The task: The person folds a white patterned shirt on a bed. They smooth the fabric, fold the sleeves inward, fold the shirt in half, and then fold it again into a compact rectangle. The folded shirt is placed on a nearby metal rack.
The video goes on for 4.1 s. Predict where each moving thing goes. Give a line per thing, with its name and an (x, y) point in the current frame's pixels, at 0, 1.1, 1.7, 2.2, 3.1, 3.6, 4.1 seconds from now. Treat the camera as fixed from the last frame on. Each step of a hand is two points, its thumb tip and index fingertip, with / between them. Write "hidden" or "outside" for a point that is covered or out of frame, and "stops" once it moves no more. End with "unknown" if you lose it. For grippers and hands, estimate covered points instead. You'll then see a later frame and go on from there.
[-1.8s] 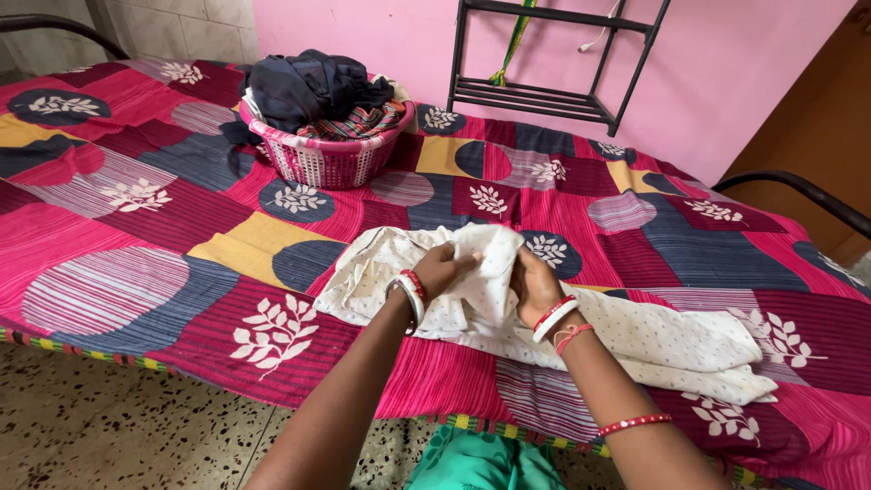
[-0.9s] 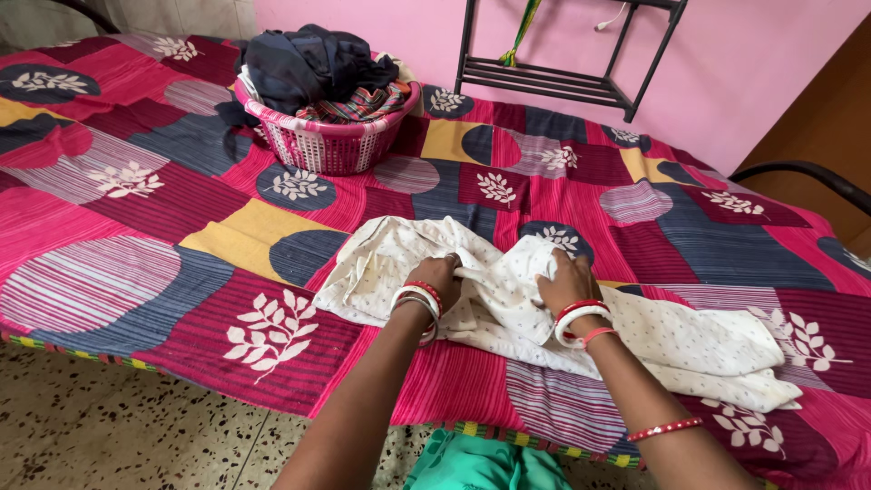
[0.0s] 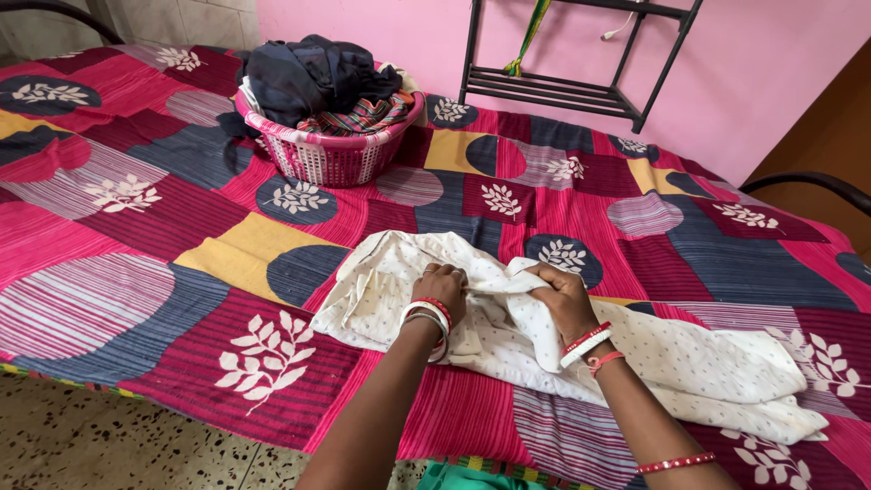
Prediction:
white patterned shirt: (531, 333) (526, 334) (524, 343) (533, 356) (520, 346) (542, 322) (554, 331)
left hand: (461, 291)/(461, 283) (457, 285)/(453, 276) (429, 256)/(431, 247) (418, 291)/(423, 284) (412, 275)/(407, 268) (404, 257)/(405, 256) (418, 275)/(412, 265)
right hand: (531, 292)/(516, 277) (511, 284)/(506, 270) (508, 314)/(498, 296) (491, 318)/(485, 308) (496, 303)/(498, 291) (487, 320)/(491, 302) (499, 312)/(499, 299)

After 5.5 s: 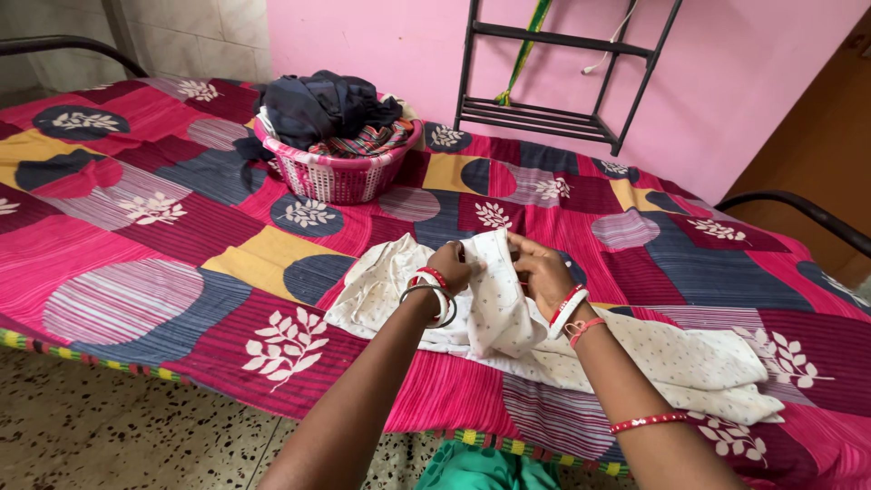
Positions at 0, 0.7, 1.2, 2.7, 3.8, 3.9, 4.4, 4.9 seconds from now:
left hand: (487, 262)/(473, 258) (467, 219)/(452, 207) (470, 242)/(447, 208) (471, 217)/(462, 213) (440, 244)/(433, 232) (453, 252)/(447, 239) (458, 329)/(470, 246) (437, 269)/(437, 253)
right hand: (513, 260)/(498, 235) (539, 234)/(547, 213) (547, 231)/(555, 211) (501, 280)/(505, 254) (505, 263)/(520, 235) (501, 263)/(510, 237) (490, 261)/(497, 239) (483, 301)/(504, 238)

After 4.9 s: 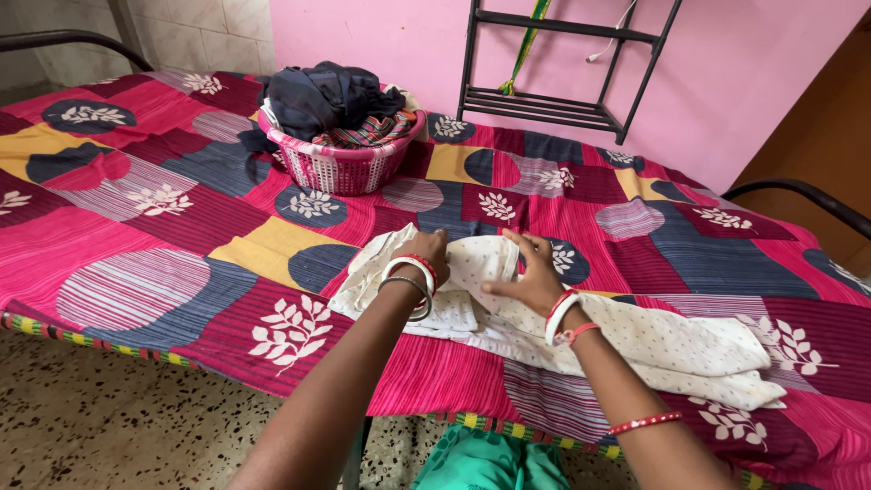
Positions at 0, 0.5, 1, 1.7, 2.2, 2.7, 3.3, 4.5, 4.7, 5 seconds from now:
white patterned shirt: (524, 324) (508, 321) (547, 314) (522, 316) (526, 319) (554, 319) (556, 319) (543, 317) (526, 304) (525, 309)
left hand: (438, 260)/(438, 245) (449, 267)/(453, 249) (424, 316)/(433, 313) (429, 238)/(415, 239) (428, 248)/(410, 245) (453, 278)/(451, 259) (438, 295)/(422, 270) (527, 342)/(526, 331) (559, 349)/(561, 335) (593, 364)/(589, 348)
right hand: (484, 292)/(505, 229) (490, 268)/(495, 248) (498, 329)/(492, 295) (509, 278)/(505, 277) (510, 272)/(504, 276) (498, 283)/(490, 265) (484, 313)/(487, 291) (649, 356)/(628, 344) (669, 366)/(652, 355) (720, 356)/(709, 345)

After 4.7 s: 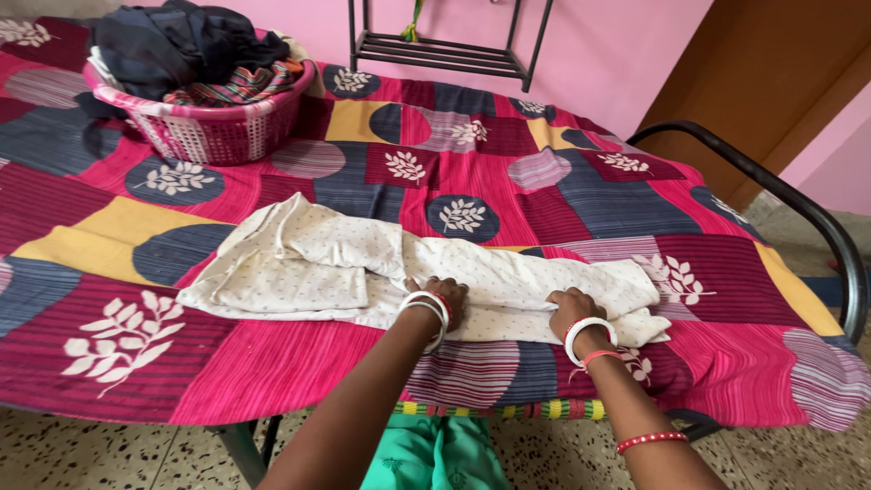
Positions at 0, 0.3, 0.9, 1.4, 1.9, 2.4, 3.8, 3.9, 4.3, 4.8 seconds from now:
white patterned shirt: (422, 267) (422, 272) (411, 273) (365, 265) (381, 260) (376, 273) stops
left hand: (456, 309)/(460, 294) (490, 320)/(487, 304) (488, 318)/(484, 301) (407, 277)/(407, 259) (409, 298)/(402, 279) (405, 299)/(398, 282) (420, 301)/(408, 277) (420, 302)/(407, 277) (422, 301)/(406, 274) (422, 290)/(407, 276)
right hand: (563, 311)/(549, 303) (608, 296)/(600, 286) (593, 292)/(589, 268) (457, 301)/(440, 271) (465, 313)/(465, 286) (456, 327)/(456, 306) (453, 287)/(449, 283) (445, 273)/(444, 268) (410, 276)/(441, 263) (442, 257)/(446, 258)

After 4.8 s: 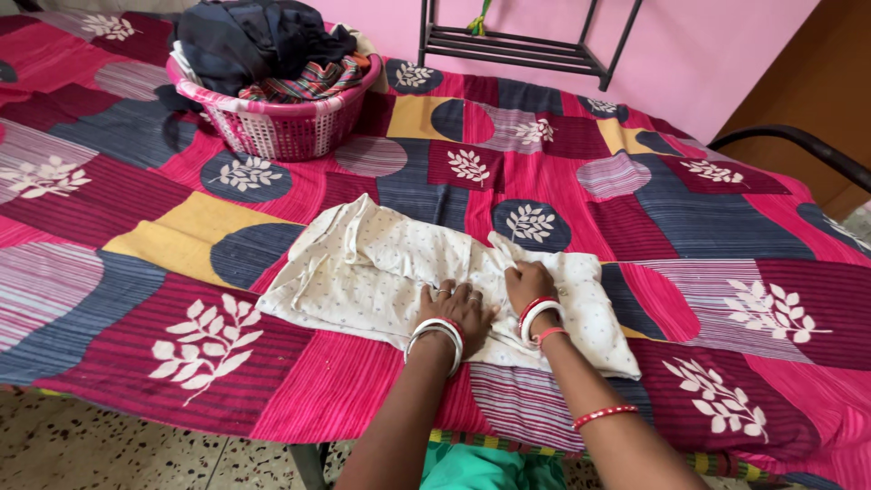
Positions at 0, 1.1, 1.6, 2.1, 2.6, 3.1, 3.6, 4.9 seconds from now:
left hand: (496, 307)/(477, 288) (477, 312)/(474, 302) (509, 317)/(498, 303) (494, 315)/(481, 300) (474, 305)/(470, 283) (502, 337)/(482, 308) (502, 333)/(481, 307) (488, 331)/(474, 316)
right hand: (512, 268)/(514, 269) (505, 321)/(511, 313) (523, 291)/(522, 292) (535, 322)/(532, 304) (575, 305)/(573, 295) (515, 292)/(506, 286) (491, 289)/(486, 283) (567, 312)/(581, 285)

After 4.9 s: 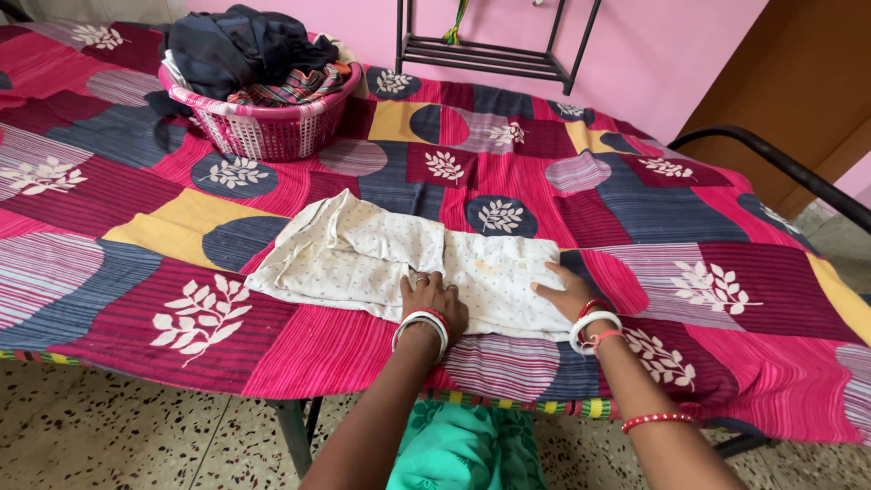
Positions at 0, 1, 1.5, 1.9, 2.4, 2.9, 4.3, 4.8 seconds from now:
white patterned shirt: (415, 264) (455, 262) (464, 266) (476, 268) (471, 275) (481, 274) (551, 276) (554, 286)
left hand: (459, 302)/(448, 291) (485, 293)/(470, 289) (429, 281)/(410, 256) (374, 267)/(355, 251) (355, 268)/(311, 255) (357, 250)/(344, 235) (523, 270)/(501, 246) (492, 257)/(475, 264)
right hand: (533, 288)/(546, 265) (568, 295)/(569, 273) (472, 284)/(472, 268) (416, 270)/(412, 253) (394, 278)/(395, 264) (393, 265)/(393, 255) (602, 278)/(601, 277) (599, 297)/(600, 296)

